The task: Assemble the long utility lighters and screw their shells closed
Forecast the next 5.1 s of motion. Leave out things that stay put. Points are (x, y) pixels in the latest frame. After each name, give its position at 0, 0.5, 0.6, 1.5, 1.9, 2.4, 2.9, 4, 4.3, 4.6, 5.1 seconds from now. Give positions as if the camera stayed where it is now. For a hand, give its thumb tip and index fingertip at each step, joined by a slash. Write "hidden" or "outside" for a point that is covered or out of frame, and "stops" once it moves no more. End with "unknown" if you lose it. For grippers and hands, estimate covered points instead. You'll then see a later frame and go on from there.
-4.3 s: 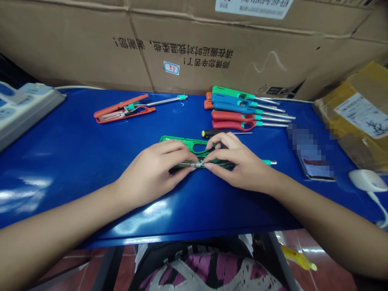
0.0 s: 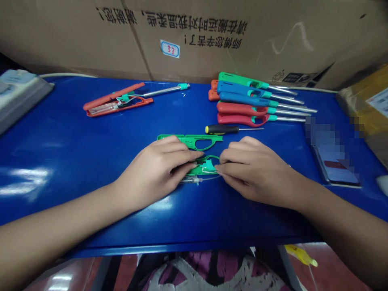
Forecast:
green utility lighter body with metal nozzle: (207, 168) (210, 168) (212, 167) (216, 168) (216, 168) (217, 168) (214, 165) stops
left hand: (197, 165)/(207, 156) (197, 168)/(205, 158) (196, 167)/(204, 157) (201, 186)/(211, 169) (201, 185)/(211, 170) (199, 184)/(211, 175) (198, 183)/(205, 174) stops
right hand: (220, 171)/(223, 176) (225, 165)/(221, 172) (229, 156)/(225, 163) (231, 173)/(229, 179) (231, 171)/(232, 176) (237, 177)/(237, 167) (241, 164)/(235, 167) (237, 165)/(239, 167) (235, 165)/(239, 172) (236, 164)/(239, 170) (237, 162)/(243, 170)

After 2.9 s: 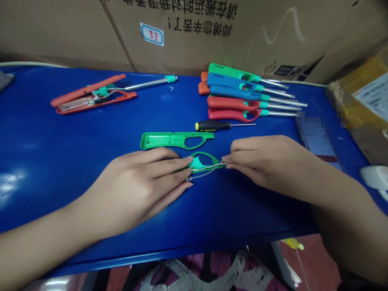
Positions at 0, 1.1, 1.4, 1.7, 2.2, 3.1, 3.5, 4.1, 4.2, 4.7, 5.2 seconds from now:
green utility lighter body with metal nozzle: (205, 165) (204, 166) (204, 166) (204, 166) (205, 165) (205, 164) (204, 164) (202, 163) (202, 162) (197, 163) (198, 161)
clear lighter fuel tank: (182, 181) (182, 181) (182, 181) (182, 181) (182, 181) (182, 181) (182, 181) (182, 181) (183, 178) (174, 185) (178, 166)
left hand: (187, 186)/(195, 176) (187, 187)/(195, 176) (188, 187)/(194, 176) (188, 187)/(196, 177) (188, 188)/(196, 176) (187, 187)/(195, 175) (184, 188)/(193, 173) (184, 185)/(191, 175) (184, 185)/(191, 172) (179, 187)/(170, 184) (176, 175)/(175, 165)
right hand: (232, 163)/(226, 166) (229, 163)/(230, 166) (227, 164)/(231, 171) (228, 163)/(231, 169) (229, 160)/(235, 169) (227, 164)/(230, 162) (228, 161)/(225, 159) (233, 158)/(230, 167) (231, 159)/(228, 165) (222, 163)/(221, 163) (224, 162)/(226, 164)

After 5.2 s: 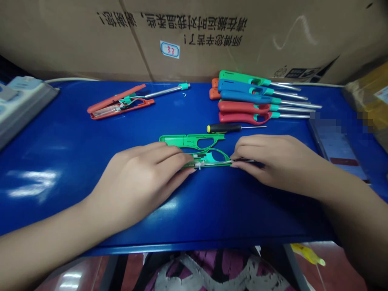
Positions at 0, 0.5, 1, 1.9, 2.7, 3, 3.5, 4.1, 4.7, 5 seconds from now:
clear lighter fuel tank: (192, 165) (201, 164) (205, 172) (205, 173) (206, 171) (203, 170) (183, 163) stops
left hand: (191, 172)/(190, 163) (188, 171)/(201, 163) (194, 179)/(205, 170) (199, 181)/(205, 173) (199, 179)/(206, 169) (199, 176)/(203, 168) (190, 166)/(193, 161) (190, 163)/(192, 162) (189, 162)/(191, 156) (190, 163)/(191, 162)
right hand: (236, 162)/(237, 164) (224, 168)/(217, 158) (218, 172)/(215, 174) (219, 173)/(220, 178) (218, 169)/(218, 175) (221, 162)/(218, 166) (221, 170)/(214, 151) (215, 190)/(197, 160) (227, 159)/(218, 146) (234, 158)/(237, 159)

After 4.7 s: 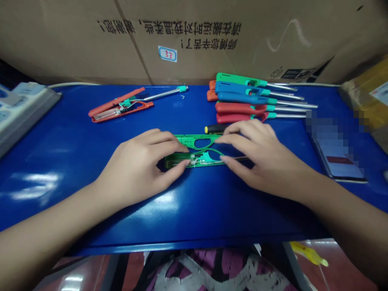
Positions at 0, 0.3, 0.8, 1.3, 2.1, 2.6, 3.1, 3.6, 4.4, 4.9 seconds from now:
green lighter shell cover: (190, 141) (190, 141) (190, 141) (190, 141) (190, 141) (190, 141) (190, 141) (190, 141) (189, 142) (198, 151)
left hand: (186, 162)/(189, 157) (187, 164)/(189, 162) (188, 164)/(187, 165) (187, 164)/(187, 163) (192, 171)/(206, 159) (190, 171)/(206, 160) (192, 173)/(204, 165) (191, 172)/(203, 166) (179, 147)/(184, 140) (186, 146)/(189, 148)
right hand: (224, 159)/(215, 146) (231, 158)/(233, 159) (221, 157)/(221, 158) (214, 158)/(216, 161) (216, 159)/(219, 164) (217, 161)/(218, 164) (222, 161)/(216, 163) (223, 160)/(214, 162) (225, 146)/(220, 142) (218, 158)/(210, 138)

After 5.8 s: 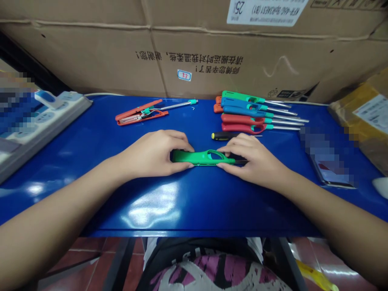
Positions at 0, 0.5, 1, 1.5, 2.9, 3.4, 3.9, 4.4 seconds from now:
green utility lighter body with metal nozzle: (209, 162) (208, 161) (212, 153) (215, 152) (219, 159) (215, 157) (207, 140) (213, 152)
green lighter shell cover: (202, 157) (202, 159) (207, 151) (210, 151) (213, 158) (208, 157) (197, 140) (204, 152)
left hand: (190, 164)/(195, 156) (192, 167)/(194, 158) (193, 158)/(194, 152) (199, 161)/(195, 159) (206, 166)/(213, 156) (206, 166)/(215, 159) (194, 149)/(198, 144) (200, 158)/(204, 155)
right hand: (219, 164)/(216, 155) (222, 168)/(222, 160) (226, 158)/(229, 154) (228, 155)/(231, 153) (225, 165)/(216, 157) (226, 165)/(224, 159) (262, 140)/(262, 140) (237, 157)/(239, 158)

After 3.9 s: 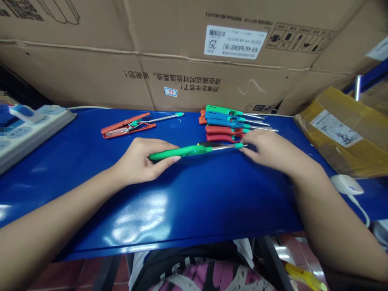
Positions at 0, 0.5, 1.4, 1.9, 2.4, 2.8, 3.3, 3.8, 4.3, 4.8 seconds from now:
green utility lighter body with metal nozzle: (193, 150) (198, 162) (199, 164) (201, 158) (197, 168) (200, 170) (203, 171) (207, 172) (217, 176) (214, 175)
green lighter shell cover: (183, 151) (189, 162) (191, 164) (192, 158) (190, 168) (192, 170) (196, 171) (200, 173) (210, 176) (208, 175)
black and yellow screwdriver: (213, 145) (213, 145) (213, 145) (213, 145) (207, 147) (202, 114) (191, 124) (209, 117) (219, 142) (220, 145)
left hand: (179, 160)/(184, 155) (185, 168)/(189, 164) (192, 165)/(179, 180) (190, 162)/(192, 156) (183, 174)/(187, 165) (179, 180)/(184, 171) (185, 182)/(186, 171) (190, 185)/(190, 172) (196, 175)/(196, 160) (192, 168)/(194, 167)
right hand: (241, 148)/(241, 148) (220, 165)/(222, 166) (216, 168)/(218, 171) (221, 157)/(218, 154) (205, 155)/(196, 144) (193, 124)/(196, 117) (191, 130)/(188, 119) (213, 113)/(217, 108) (234, 120)/(232, 127) (232, 128)/(233, 131)

